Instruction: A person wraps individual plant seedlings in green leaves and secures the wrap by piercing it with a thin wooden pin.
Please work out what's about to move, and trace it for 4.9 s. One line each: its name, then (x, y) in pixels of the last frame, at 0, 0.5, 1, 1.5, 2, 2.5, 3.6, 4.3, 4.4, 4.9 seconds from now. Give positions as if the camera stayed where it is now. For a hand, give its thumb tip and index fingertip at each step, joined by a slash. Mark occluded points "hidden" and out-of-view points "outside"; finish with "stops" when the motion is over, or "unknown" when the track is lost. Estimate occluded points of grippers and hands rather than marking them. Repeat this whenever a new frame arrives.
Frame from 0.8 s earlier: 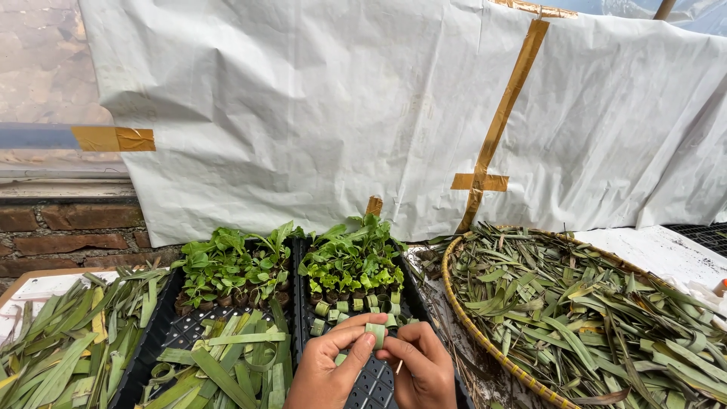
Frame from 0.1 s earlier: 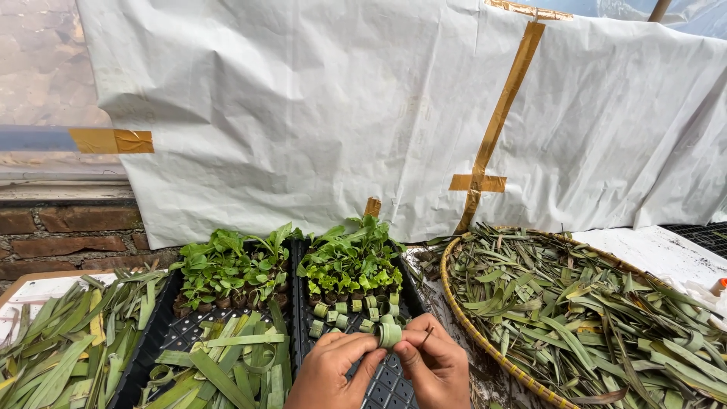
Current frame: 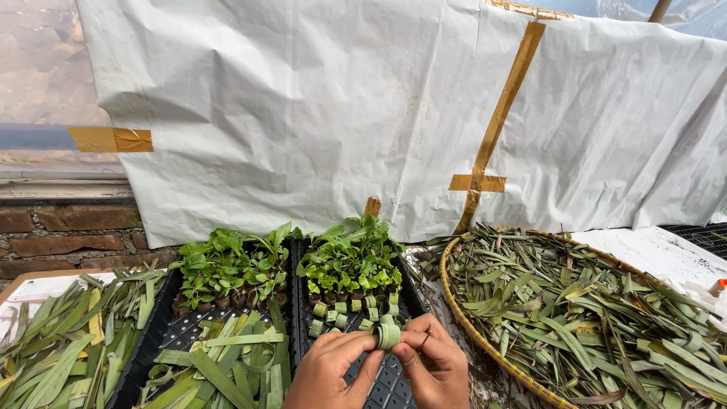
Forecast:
rolled green leaf strip: (387, 335) (373, 331) (373, 341) (384, 332) (392, 332) (365, 316) (384, 325) stops
thin wooden pin: (424, 340) (403, 351) (411, 365) (417, 354) (427, 340) (457, 338) (412, 359) (414, 364) (414, 364) (414, 357)
left hand: (380, 353)/(388, 335) (373, 335)/(389, 341) (369, 338)/(395, 344) (384, 348)/(398, 334) (385, 347)/(391, 334) (366, 327)/(378, 319) (388, 341)/(397, 329) (391, 341)/(399, 326) stops
right hand: (395, 344)/(388, 337) (377, 347)/(379, 338) (370, 358)/(379, 338) (382, 343)/(382, 345) (390, 349)/(386, 349) (452, 327)/(413, 309) (395, 357)/(406, 367) (392, 358)/(399, 364) (392, 358)/(399, 365) (399, 353)/(405, 364)

